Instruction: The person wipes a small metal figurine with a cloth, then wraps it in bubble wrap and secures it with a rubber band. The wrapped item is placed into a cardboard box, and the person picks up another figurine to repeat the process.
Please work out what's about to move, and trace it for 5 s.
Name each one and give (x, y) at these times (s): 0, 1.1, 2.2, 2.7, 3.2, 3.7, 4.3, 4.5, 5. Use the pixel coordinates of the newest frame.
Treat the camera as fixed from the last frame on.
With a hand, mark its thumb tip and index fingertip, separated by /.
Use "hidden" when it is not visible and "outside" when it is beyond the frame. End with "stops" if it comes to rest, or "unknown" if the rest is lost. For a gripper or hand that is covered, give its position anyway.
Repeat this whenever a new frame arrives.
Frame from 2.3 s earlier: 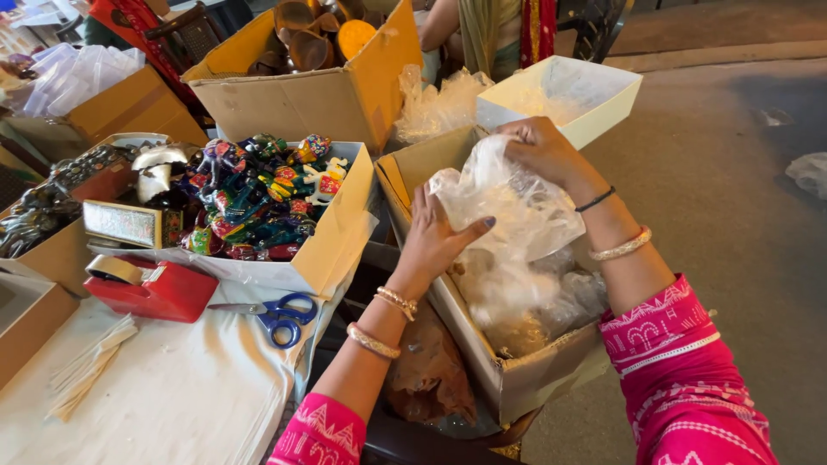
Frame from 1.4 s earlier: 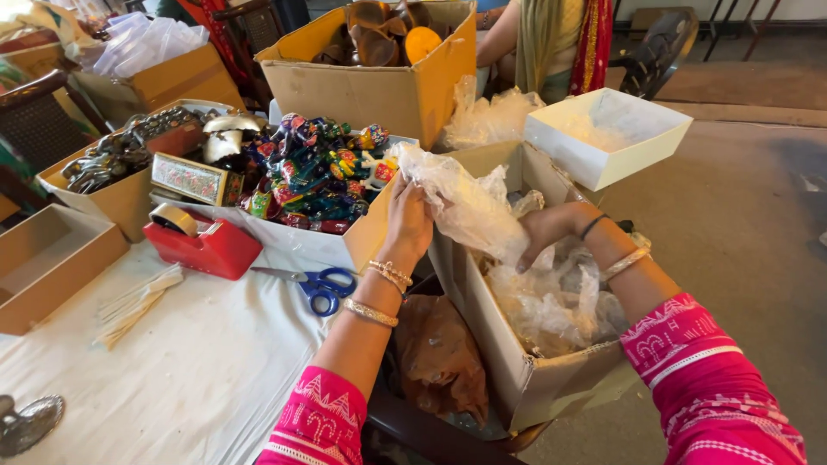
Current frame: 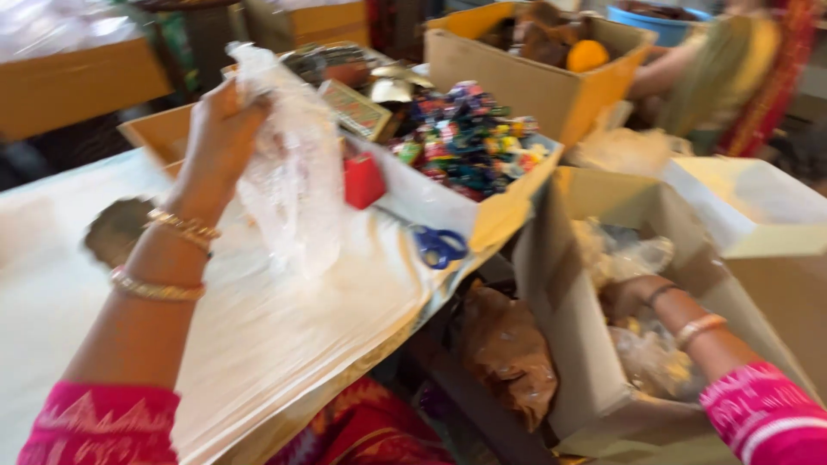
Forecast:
clear bubble wrap sheet: (291, 174) (309, 200) (260, 279) (238, 288) (200, 267) (237, 294) (252, 273) (254, 270) (276, 299)
left hand: (270, 100)/(279, 92) (217, 156)/(197, 146) (215, 293)/(214, 260) (216, 344)/(216, 329) (113, 330)/(101, 326) (198, 353)/(197, 325) (185, 359)/(179, 345) (160, 357)/(148, 345) (117, 342)/(117, 335)
right hand: (614, 328)/(611, 320) (417, 185)/(407, 134) (273, 223)/(276, 203) (278, 316)/(260, 311) (300, 255)/(301, 248) (248, 258)/(233, 239) (301, 207)/(280, 193) (308, 205)/(293, 190) (297, 212)/(287, 199)

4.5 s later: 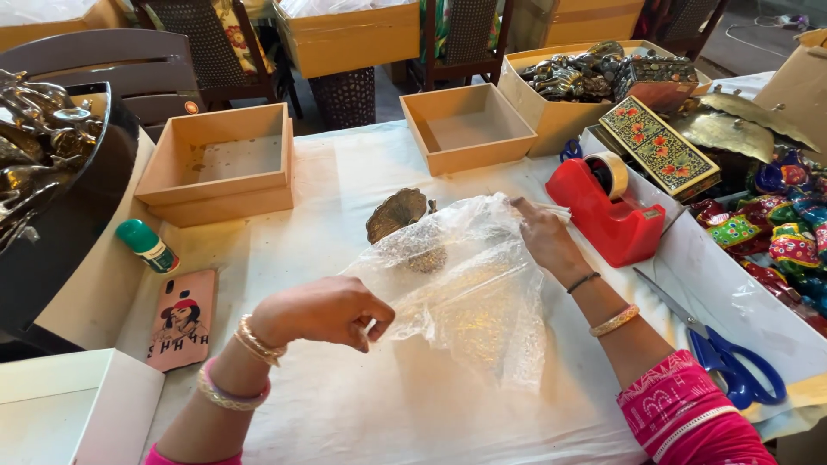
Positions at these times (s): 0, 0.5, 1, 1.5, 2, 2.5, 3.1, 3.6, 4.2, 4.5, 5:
clear bubble wrap sheet: (459, 284) (456, 307) (444, 289) (431, 270) (434, 267) (429, 265) (423, 279) (398, 272) (404, 268) (411, 272) (425, 261)
metal peacock figurine: (403, 226) (403, 226) (403, 226) (403, 226) (403, 226) (403, 226) (401, 216) (402, 212) (401, 218) (423, 217) (467, 190)
left hand: (368, 351)/(363, 337) (358, 348)/(357, 336) (396, 281)/(416, 256) (310, 220)/(321, 181) (376, 259)/(378, 236) (337, 238)/(345, 231) (334, 249)/(352, 233) (361, 189)/(359, 177) (388, 165)/(388, 167) (358, 161)/(353, 166) (390, 237)/(394, 212)
right hand: (522, 223)/(512, 202) (508, 227)/(502, 208) (495, 227)/(504, 217) (531, 208)/(532, 205) (465, 206)/(466, 190) (441, 189)/(442, 192) (429, 198)/(440, 201) (416, 188)/(402, 180) (400, 219)/(398, 209) (418, 209)/(414, 199) (450, 185)/(459, 183)

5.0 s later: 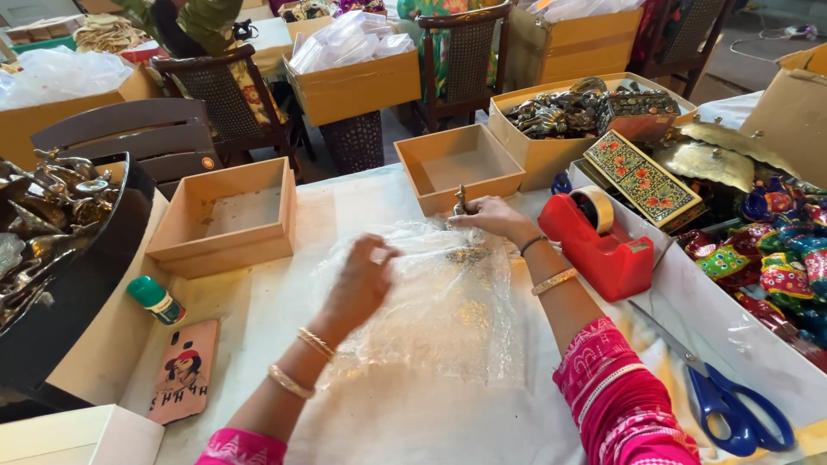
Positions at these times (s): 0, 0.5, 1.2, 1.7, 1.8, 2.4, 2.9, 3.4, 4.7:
clear bubble wrap sheet: (426, 304) (399, 296) (395, 311) (395, 311) (395, 311) (395, 311) (397, 304) (401, 302) (401, 297)
metal peacock figurine: (465, 230) (482, 190) (382, 255) (362, 265) (371, 265) (374, 271) (371, 275) (372, 276) (383, 272)
left hand: (392, 279)/(395, 253) (414, 335)/(400, 287) (333, 248)/(369, 253) (353, 251)/(371, 254) (359, 255)/(375, 254) (311, 245)/(355, 276) (323, 244)/(340, 258) (338, 250)/(338, 258) (342, 267)/(329, 246)
right hand: (451, 223)/(461, 220) (483, 175)/(491, 174) (398, 266)/(389, 252) (369, 276)/(364, 248) (379, 268)/(385, 237) (401, 274)/(396, 245) (411, 291)/(411, 259) (394, 285)/(382, 247) (408, 294)/(390, 254)

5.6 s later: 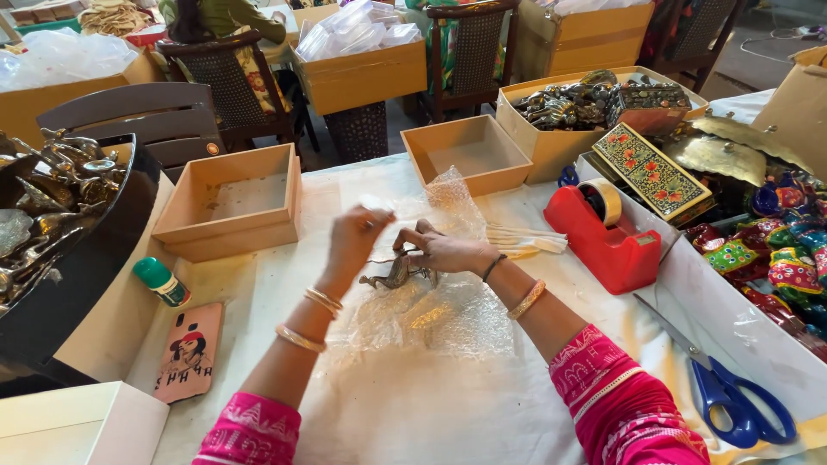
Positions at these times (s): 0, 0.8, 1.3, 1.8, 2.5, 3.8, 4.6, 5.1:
clear bubble wrap sheet: (426, 284) (430, 292) (418, 292) (432, 290) (440, 285) (438, 291) (441, 302) (454, 294)
metal peacock figurine: (398, 270) (401, 268) (395, 274) (398, 276) (404, 276) (401, 282) (402, 287) (416, 287)
left hand: (390, 220)/(389, 220) (417, 280)/(417, 269) (278, 299)/(284, 279) (343, 300)/(359, 264) (395, 247)/(394, 234) (390, 239)/(390, 232) (404, 251)/(401, 242) (421, 299)/(431, 260)
right hand: (405, 265)/(395, 248) (405, 250)/(396, 243) (409, 261)/(408, 247) (411, 262)/(414, 255) (410, 236)/(410, 236) (400, 265)/(399, 259) (403, 267)/(420, 268) (452, 258)/(452, 227)

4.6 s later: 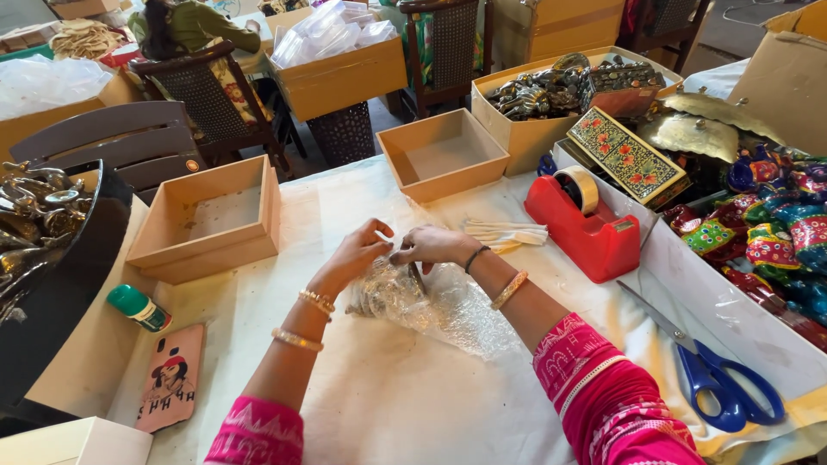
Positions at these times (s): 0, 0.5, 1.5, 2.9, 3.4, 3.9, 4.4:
clear bubble wrap sheet: (429, 294) (442, 285) (428, 281) (408, 259) (415, 264) (412, 274) (405, 261)
metal peacock figurine: (392, 283) (404, 282) (399, 272) (386, 266) (385, 270) (388, 275) hidden
left hand: (391, 247)/(388, 238) (410, 293)/(417, 254) (392, 259)/(387, 219) (393, 260)/(409, 253) (407, 273)/(404, 259) (407, 261)/(399, 254) (401, 252)/(392, 253)
right hand: (391, 262)/(409, 263) (440, 250)/(439, 219) (420, 257)/(404, 224) (444, 309)/(457, 298) (415, 239)/(425, 240) (415, 289)/(408, 255) (406, 297)/(428, 280)

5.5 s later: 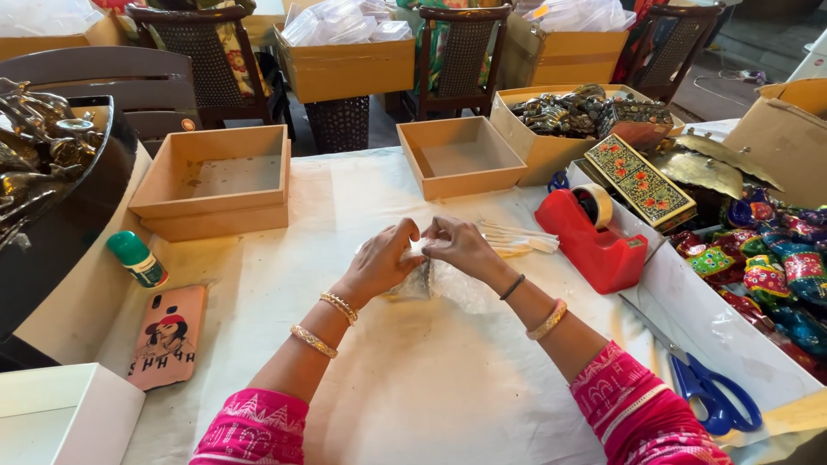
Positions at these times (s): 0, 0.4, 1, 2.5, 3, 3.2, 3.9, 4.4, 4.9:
clear bubble wrap sheet: (437, 274) (443, 276) (428, 249) (455, 249) (464, 244) (461, 243) (435, 245) (430, 250) (419, 259)
metal peacock figurine: (410, 274) (417, 269) (413, 246) (429, 254) (431, 250) (431, 250) (426, 253) (425, 253) (416, 259)
left hand: (423, 260)/(413, 238) (433, 267)/(426, 244) (398, 250)/(395, 216) (435, 265)/(439, 243) (435, 261)/(438, 240) (436, 260)/(438, 239) (440, 268)/(428, 232) (443, 267)/(424, 213) (418, 244)/(417, 229)
right hand: (424, 248)/(429, 238) (430, 255)/(418, 242) (435, 254)/(423, 215) (469, 247)/(463, 219) (494, 257)/(475, 229) (475, 270)/(458, 231) (434, 250)/(434, 220) (431, 241)/(428, 234) (423, 242)/(431, 231)

